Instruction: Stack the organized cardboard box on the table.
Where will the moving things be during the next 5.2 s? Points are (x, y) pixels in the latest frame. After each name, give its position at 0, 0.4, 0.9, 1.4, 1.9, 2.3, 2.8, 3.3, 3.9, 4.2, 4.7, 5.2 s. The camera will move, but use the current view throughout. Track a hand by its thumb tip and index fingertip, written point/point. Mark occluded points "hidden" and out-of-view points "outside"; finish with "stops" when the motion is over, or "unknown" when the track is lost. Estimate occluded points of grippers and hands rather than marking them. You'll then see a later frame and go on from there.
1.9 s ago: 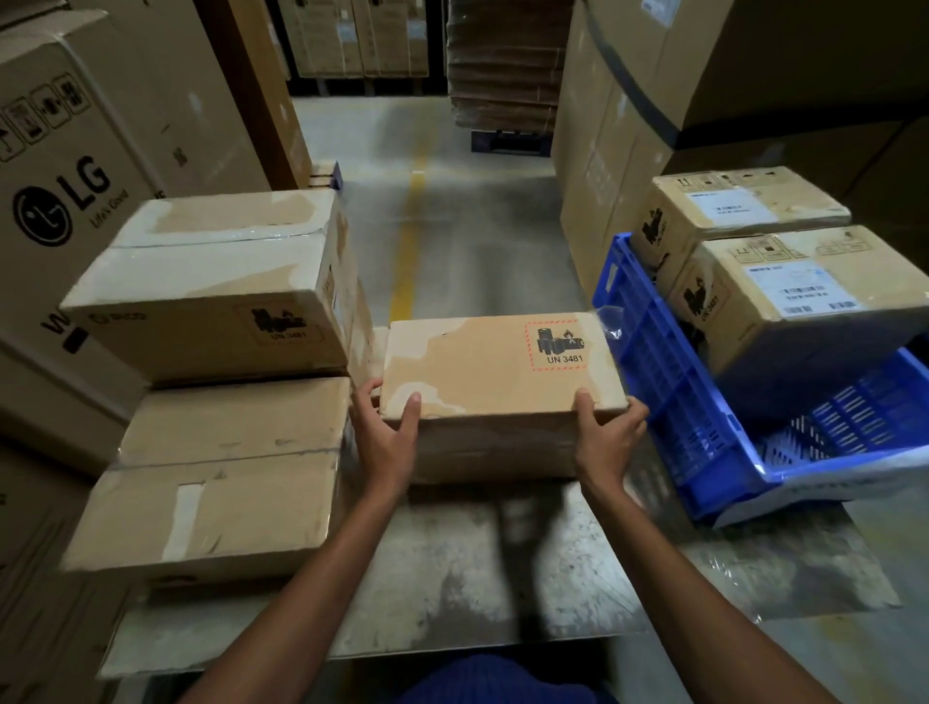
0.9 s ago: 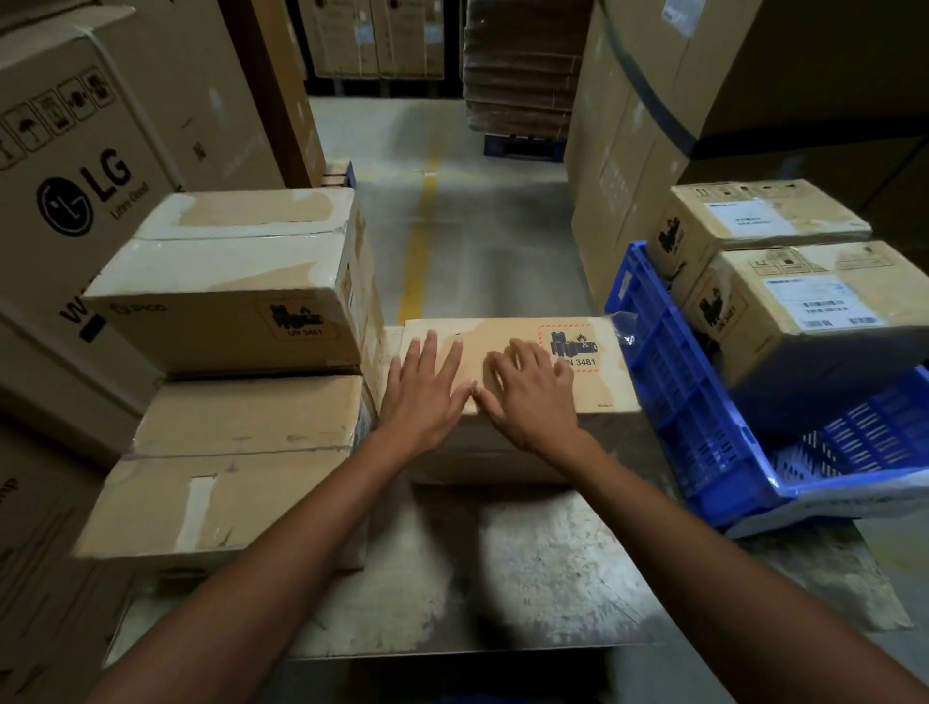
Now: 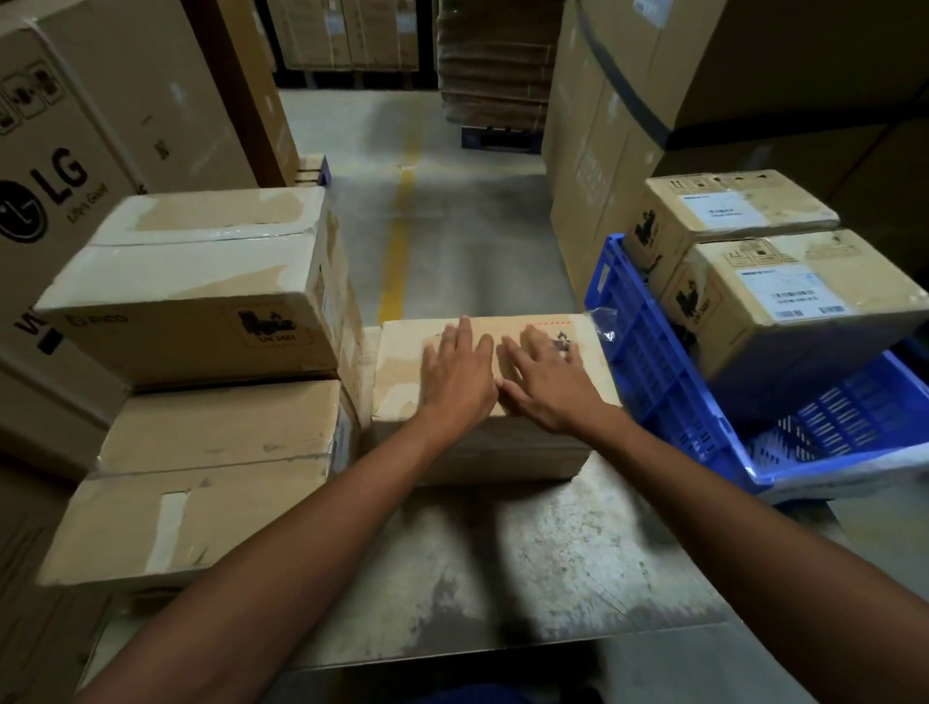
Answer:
taped cardboard box with UN 3481 label: (493, 392) (493, 392) (493, 392) (493, 392) (496, 402) (504, 430) (491, 432) stops
left hand: (489, 369)/(484, 335) (500, 365)/(494, 357) (493, 389)/(480, 389) (440, 360)/(413, 332) (429, 384)/(392, 353) (377, 392)/(382, 394) (394, 462)/(386, 446) (447, 479)/(450, 463) (450, 435)/(441, 412) (455, 404)/(447, 375) (501, 382)/(504, 352) (528, 429)/(523, 420)
right hand: (498, 375)/(509, 334) (514, 377)/(530, 351) (515, 391)/(523, 390) (519, 374)/(531, 357) (566, 381)/(602, 360) (618, 406)/(627, 404) (582, 466)/(600, 463) (477, 486)/(485, 469) (459, 453)/(474, 435) (457, 422)/(470, 382) (501, 390)/(522, 351) (546, 409)/(542, 402)

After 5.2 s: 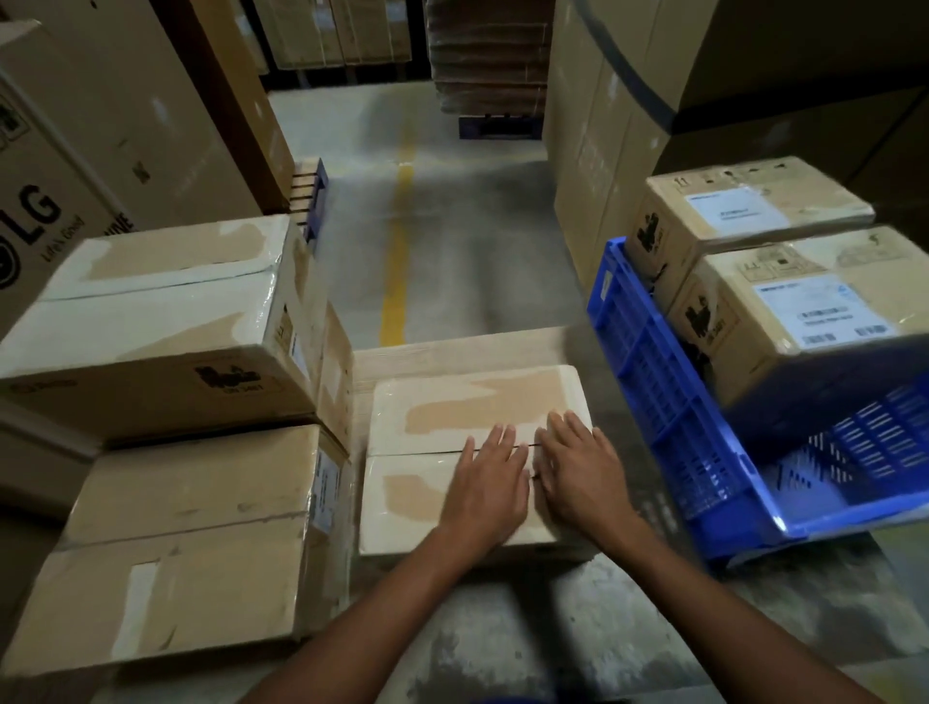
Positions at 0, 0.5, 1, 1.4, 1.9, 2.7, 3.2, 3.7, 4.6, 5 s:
taped cardboard box with UN 3481 label: (480, 460) (480, 460) (480, 460) (483, 466) (486, 428) (478, 461) (478, 461) (478, 461) (492, 455) (492, 418)
left hand: (523, 474)/(520, 457) (527, 521)/(527, 483) (473, 513)/(459, 467) (398, 438)/(383, 440) (322, 426)/(343, 446) (403, 477)/(408, 469) (425, 440)/(420, 413) (471, 420)/(464, 387) (420, 425)/(386, 395) (404, 409)/(363, 387)
right hand: (542, 451)/(540, 437) (537, 527)/(540, 491) (478, 529)/(483, 497) (548, 462)/(582, 436) (600, 440)/(615, 418) (523, 483)/(506, 452) (442, 463)/(458, 441) (474, 443)/(493, 387) (558, 420)/(597, 389) (571, 338)/(597, 319)

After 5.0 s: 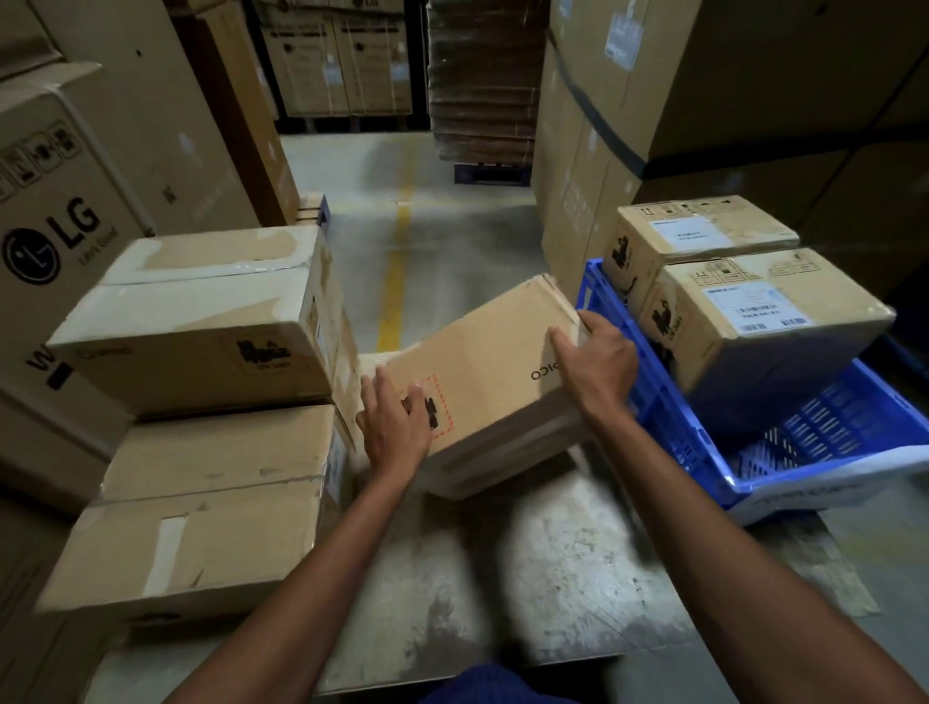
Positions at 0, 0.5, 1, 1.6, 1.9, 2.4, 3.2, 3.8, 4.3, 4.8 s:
taped cardboard box with UN 3481 label: (491, 389) (428, 468) (466, 413) (474, 412) (474, 412) (474, 412) (495, 428) (495, 454) (481, 414) (482, 431)
left hand: (415, 383)/(379, 366) (361, 322)/(385, 335) (421, 401)/(421, 358) (453, 392)/(449, 403) (460, 370)/(453, 348) (449, 338)/(449, 343) (360, 365)/(417, 372) (411, 374)/(462, 405) (375, 350)/(429, 369) (403, 392)/(445, 404)
right hand: (557, 320)/(578, 308) (470, 324)/(461, 349) (511, 403)/(499, 395) (496, 412)/(494, 410) (477, 385)/(488, 362) (472, 357)/(476, 337) (587, 362)/(544, 385) (552, 384)/(517, 409) (587, 363)/(545, 398) (558, 402)/(529, 433)

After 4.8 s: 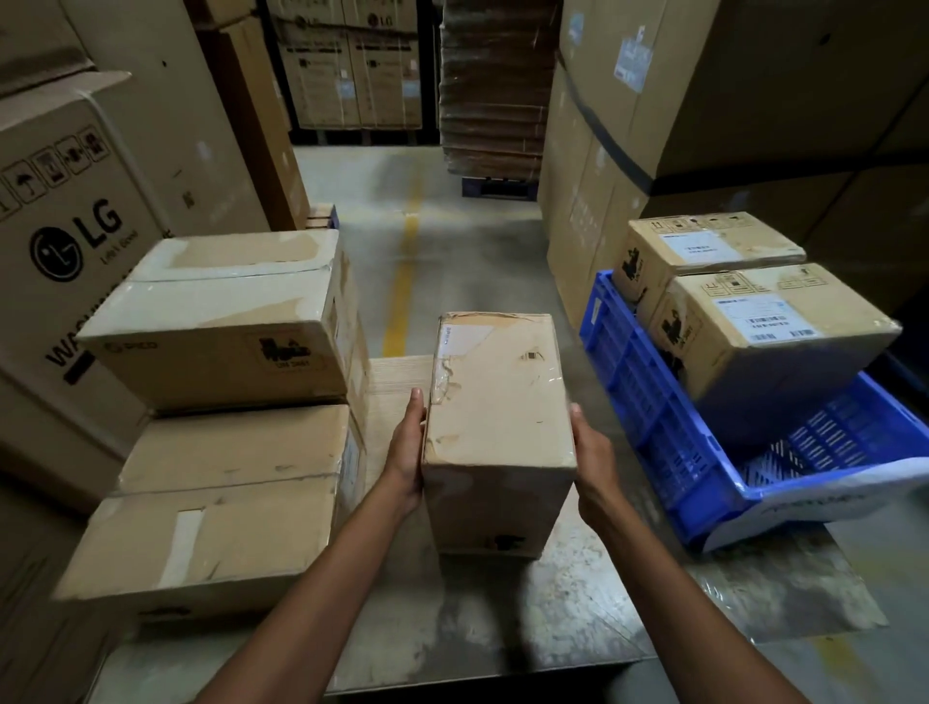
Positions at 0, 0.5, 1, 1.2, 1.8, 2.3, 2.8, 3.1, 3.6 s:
taped cardboard box with UN 3481 label: (498, 431) (496, 425) (496, 425) (496, 425) (506, 428) (575, 434) (552, 422) (445, 445) (182, 493)
left hand: (420, 392)/(461, 405) (489, 403)/(494, 396) (480, 354)/(474, 349) (478, 350)/(472, 332) (475, 353)/(466, 348) (474, 423)/(469, 450) (429, 378)/(407, 374) (296, 387)/(281, 396) (19, 437)/(27, 447)
right hand: (572, 405)/(542, 435) (513, 412)/(534, 376) (491, 377)/(510, 370) (486, 364)/(502, 356) (482, 382)/(501, 357) (579, 374)/(596, 338) (651, 403)/(640, 366) (553, 411)/(538, 369) (322, 442)/(318, 414)

